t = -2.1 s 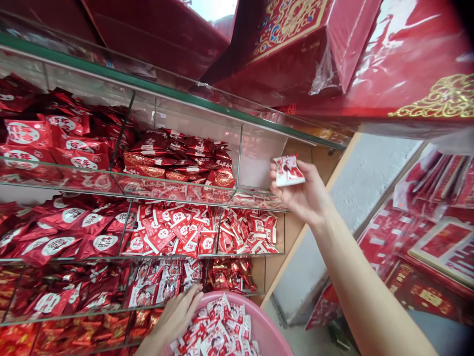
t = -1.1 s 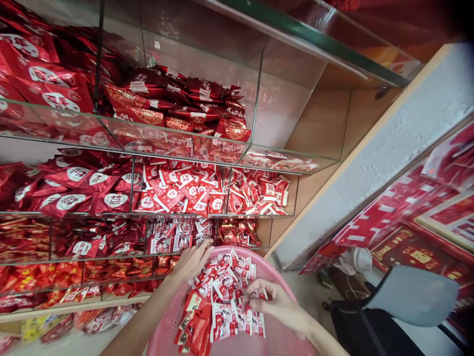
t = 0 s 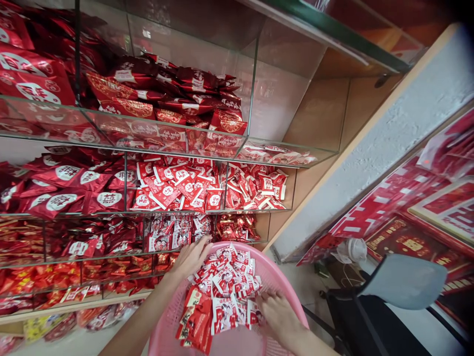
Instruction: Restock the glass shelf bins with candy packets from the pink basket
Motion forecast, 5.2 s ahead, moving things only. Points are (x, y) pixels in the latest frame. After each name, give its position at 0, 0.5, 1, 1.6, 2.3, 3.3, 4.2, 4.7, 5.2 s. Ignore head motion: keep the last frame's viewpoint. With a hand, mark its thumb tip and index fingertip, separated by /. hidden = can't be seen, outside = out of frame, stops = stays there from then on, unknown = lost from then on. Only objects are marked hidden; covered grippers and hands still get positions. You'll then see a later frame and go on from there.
red and white candy packet: hidden hidden hidden hidden (324, 100) (261, 295) (260, 304) (261, 295) hidden
right hand: (264, 324)/(256, 303) (271, 210)/(274, 213) unknown

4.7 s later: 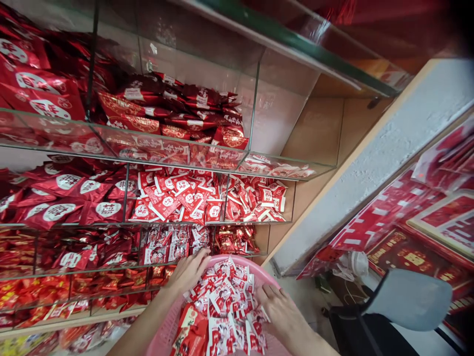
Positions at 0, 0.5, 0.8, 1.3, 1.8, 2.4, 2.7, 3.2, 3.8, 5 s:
red and white candy packet: hidden hidden hidden (257, 150) (286, 115) (253, 239) (238, 260) (242, 268) (247, 328) (241, 324)
right hand: (267, 312)/(257, 298) (277, 129)/(273, 128) (247, 146)/(255, 156) (253, 154)/(257, 152) (289, 108)/(289, 116) (259, 236)/(252, 233) (242, 265)/(240, 254) (246, 276)/(244, 260) (248, 330)/(246, 328) (255, 338)/(245, 316)

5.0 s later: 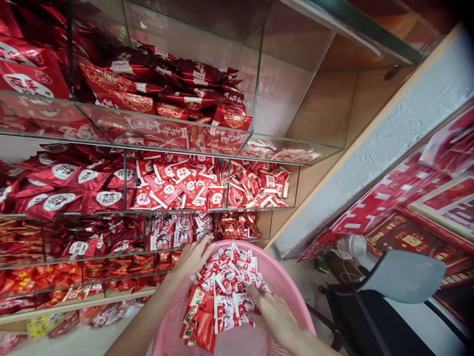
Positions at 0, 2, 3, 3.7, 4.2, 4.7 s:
red and white candy packet: hidden hidden hidden (265, 115) (309, 89) (274, 235)
right hand: (258, 314)/(248, 295) (270, 134)/(281, 140) (248, 139)/(252, 140) (266, 102)/(270, 107) (324, 74)/(320, 82) (272, 220)/(265, 230)

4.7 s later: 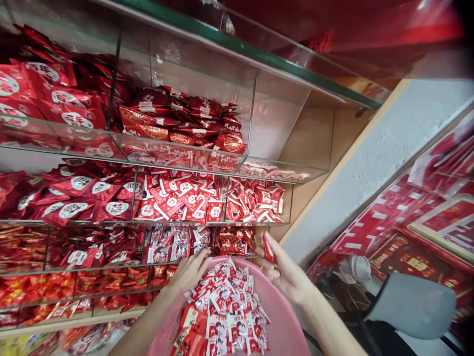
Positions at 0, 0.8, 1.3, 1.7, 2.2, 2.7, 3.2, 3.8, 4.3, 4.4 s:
red and white candy packet: (268, 249) (263, 308) (259, 313) hidden hidden hidden hidden hidden hidden hidden
right hand: (266, 234)/(260, 244) (271, 319)/(258, 306) (263, 318)/(257, 315) (266, 315)/(260, 316) (266, 318)/(260, 316) (267, 318)/(257, 313) (268, 313)/(257, 310) (309, 159)/(301, 156) (253, 158)/(260, 166) (253, 158)/(260, 166)

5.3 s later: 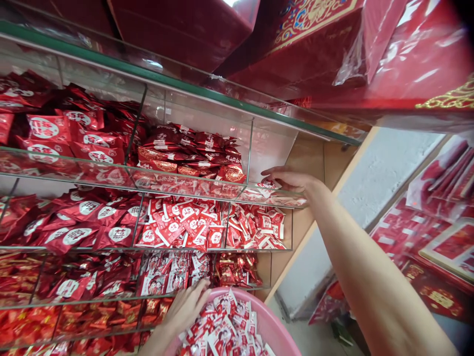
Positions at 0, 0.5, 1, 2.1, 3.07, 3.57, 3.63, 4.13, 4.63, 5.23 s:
red and white candy packet: (268, 185) (266, 249) (263, 328) outside outside outside stops

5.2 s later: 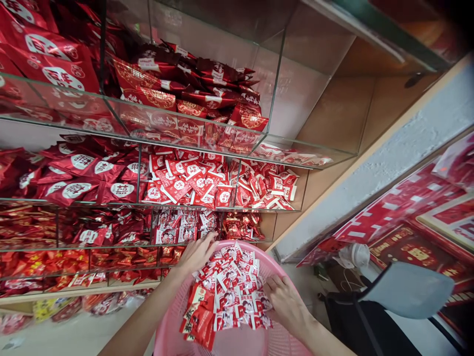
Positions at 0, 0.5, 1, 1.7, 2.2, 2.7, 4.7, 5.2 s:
right hand: (267, 309)/(266, 293) (328, 120)/(328, 124) (282, 134)/(294, 143) (285, 145)/(289, 150) (292, 139)/(289, 142) (297, 130)/(293, 133) (289, 130)/(291, 147) unknown

